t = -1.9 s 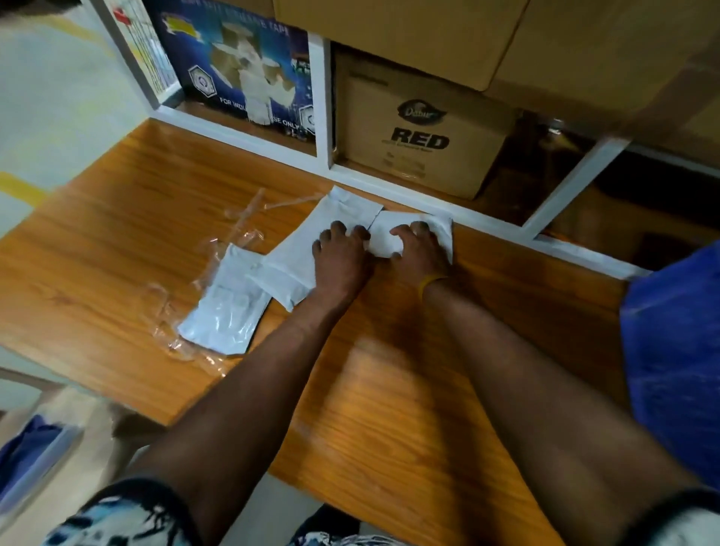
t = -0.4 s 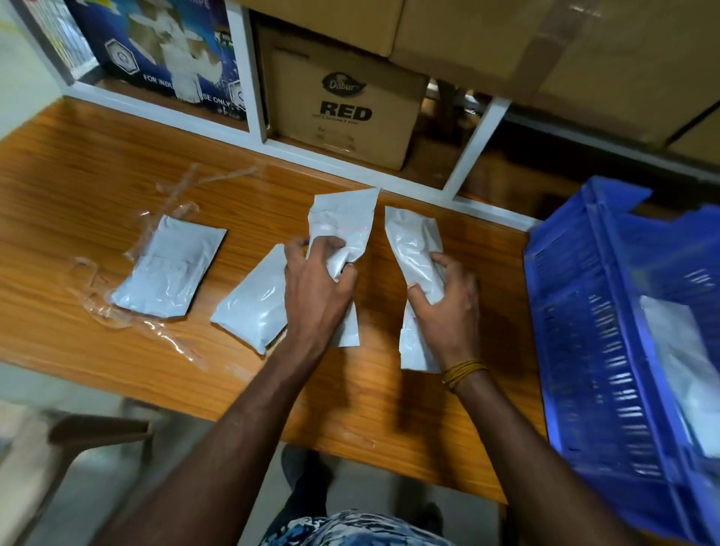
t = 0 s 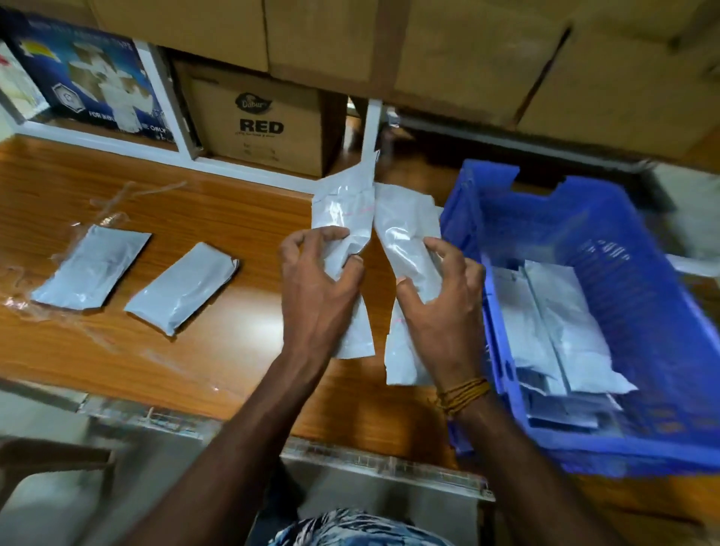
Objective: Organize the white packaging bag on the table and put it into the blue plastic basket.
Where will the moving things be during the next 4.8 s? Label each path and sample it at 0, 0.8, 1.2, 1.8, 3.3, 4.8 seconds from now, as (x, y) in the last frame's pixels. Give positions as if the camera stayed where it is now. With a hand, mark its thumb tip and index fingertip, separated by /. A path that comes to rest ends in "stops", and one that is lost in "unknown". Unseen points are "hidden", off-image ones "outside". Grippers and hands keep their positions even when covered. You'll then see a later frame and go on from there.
white packaging bag: (343, 253) (578, 286) (505, 318) (521, 324) stops
white packaging bag: (409, 279) (627, 320) (570, 329) (558, 322) stops
white packaging bag: (92, 268) (92, 268) (92, 268) (92, 268) (92, 268) (150, 271)
white packaging bag: (182, 288) (182, 288) (182, 288) (182, 288) (178, 286) (227, 287)
left hand: (359, 254)/(341, 228) (599, 263)/(578, 243) (532, 312)/(501, 289) (515, 291)/(518, 280) (106, 319)/(95, 301) (145, 298)/(146, 266)
right hand: (401, 275)/(431, 236) (616, 285)/(639, 269) (557, 309)/(576, 295) (606, 293)/(611, 265) (143, 290)/(159, 266) (200, 304)/(216, 279)

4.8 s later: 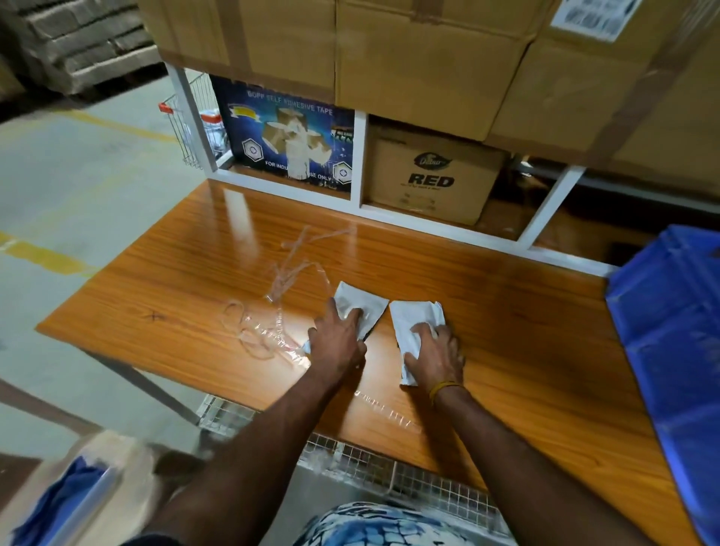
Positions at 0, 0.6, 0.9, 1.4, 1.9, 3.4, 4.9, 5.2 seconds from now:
white packaging bag: (351, 315) (360, 322) (402, 329) (625, 383) outside outside stops
white packaging bag: (417, 335) (428, 343) (463, 341) (629, 368) outside outside stops
blue plastic basket: (675, 360) (675, 360) (675, 360) (675, 360) (675, 360) (712, 385) outside outside
left hand: (358, 343)/(356, 312) (374, 344)/(364, 319) (416, 355)/(402, 326) (596, 395)/(561, 351) outside outside outside outside
right hand: (405, 353)/(415, 329) (414, 359)/(433, 336) (451, 362)/(470, 334) (652, 406)/(678, 368) outside outside outside outside

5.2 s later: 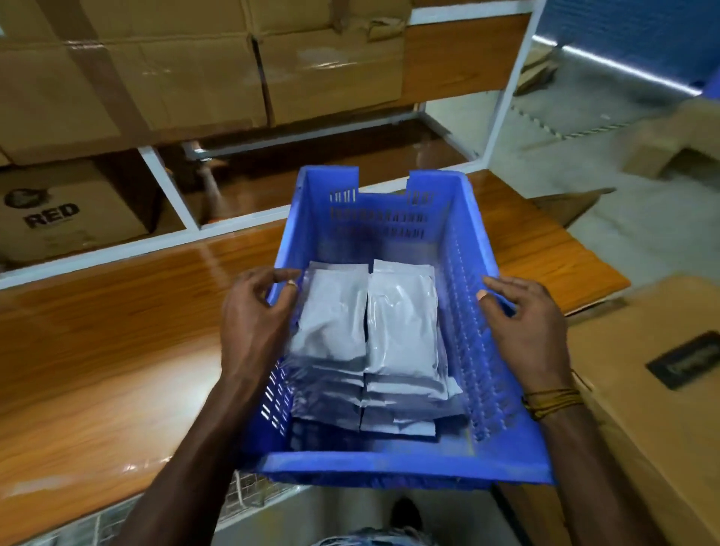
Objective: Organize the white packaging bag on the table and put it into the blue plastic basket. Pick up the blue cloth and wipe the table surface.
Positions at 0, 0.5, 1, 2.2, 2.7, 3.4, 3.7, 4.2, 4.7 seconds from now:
blue plastic basket: (388, 332) (503, 474) outside outside outside outside hidden hidden hidden
left hand: (292, 282)/(299, 271) (412, 352)/(430, 342) (701, 356)/(710, 357) outside (654, 344)/(659, 336) (298, 476)/(295, 456) outside outside outside
right hand: (483, 294)/(486, 279) (710, 525)/outside outside outside outside (367, 449)/(356, 413) outside outside outside

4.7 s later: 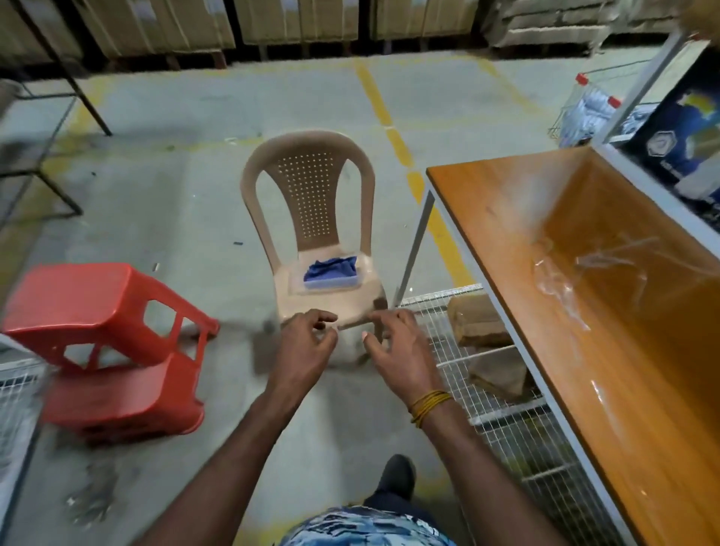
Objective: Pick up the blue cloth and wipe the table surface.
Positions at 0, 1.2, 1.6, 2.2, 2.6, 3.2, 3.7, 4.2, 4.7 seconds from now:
blue cloth: (331, 270) (331, 270) (331, 273) (343, 259) (352, 253) (388, 253) (390, 324) (473, 410) outside
left hand: (330, 332)/(337, 320) (321, 270)/(322, 259) (325, 275)/(325, 269) (328, 273)/(327, 259) (338, 252)/(342, 244) (381, 237)/(389, 229) (397, 307)/(396, 312) (468, 371)/(476, 382) outside
right hand: (368, 335)/(367, 316) (340, 266)/(345, 261) (342, 272)/(345, 267) (345, 253)/(338, 250) (368, 240)/(359, 237) (408, 228)/(408, 230) (425, 296)/(415, 265) (537, 427)/(542, 393) outside

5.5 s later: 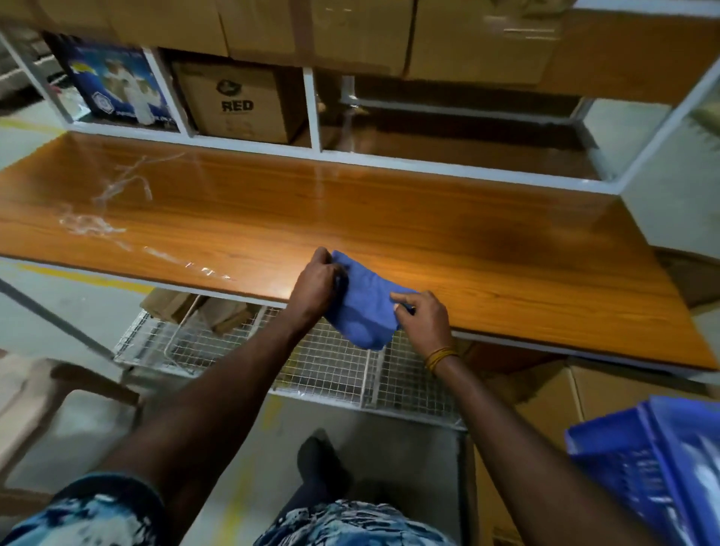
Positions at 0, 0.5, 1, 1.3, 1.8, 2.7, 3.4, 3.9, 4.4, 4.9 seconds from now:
blue cloth: (364, 302) (398, 288) (429, 292) (429, 290) (448, 294) (506, 305) (569, 312) (651, 329) (619, 267) (590, 212)
left hand: (339, 278)/(340, 276) (392, 255)/(400, 255) (437, 259)/(442, 254) (413, 246)/(418, 239) (416, 250)/(423, 241) (457, 270)/(470, 261) (507, 273)/(521, 262) (530, 266)/(546, 255) (545, 251)/(553, 245) (552, 245)/(551, 242)
right hand: (400, 310)/(393, 299) (423, 301)/(426, 297) (431, 299)/(453, 276) (422, 280)/(440, 265) (442, 287)/(458, 272) (501, 299)/(519, 284) (564, 304)/(593, 306) (646, 317)/(681, 328) (612, 256)/(640, 257) (582, 206)/(599, 197)

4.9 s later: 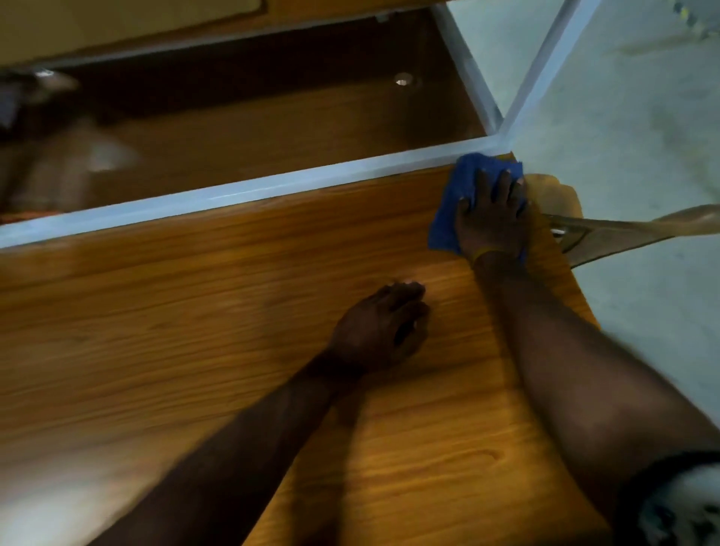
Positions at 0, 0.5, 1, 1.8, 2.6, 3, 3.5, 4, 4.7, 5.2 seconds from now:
blue cloth: (477, 206) (402, 259) (347, 373) (293, 388) (220, 246) (175, 326) (156, 463) (88, 542) (48, 405) (4, 295)
left hand: (421, 326)/(421, 307) (373, 356)/(380, 333) (252, 461)/(266, 425) (167, 471)/(178, 437) (154, 363)/(161, 342) (123, 421)/(129, 397) outside/(55, 529) outside outside outside
right hand: (463, 201)/(487, 174) (393, 266)/(382, 229) (337, 380)/(321, 333) (272, 381)/(308, 348) (206, 257)/(212, 219) (164, 338)/(146, 303) (135, 482)/(118, 429) outside/(80, 490) (16, 408)/(44, 361) outside

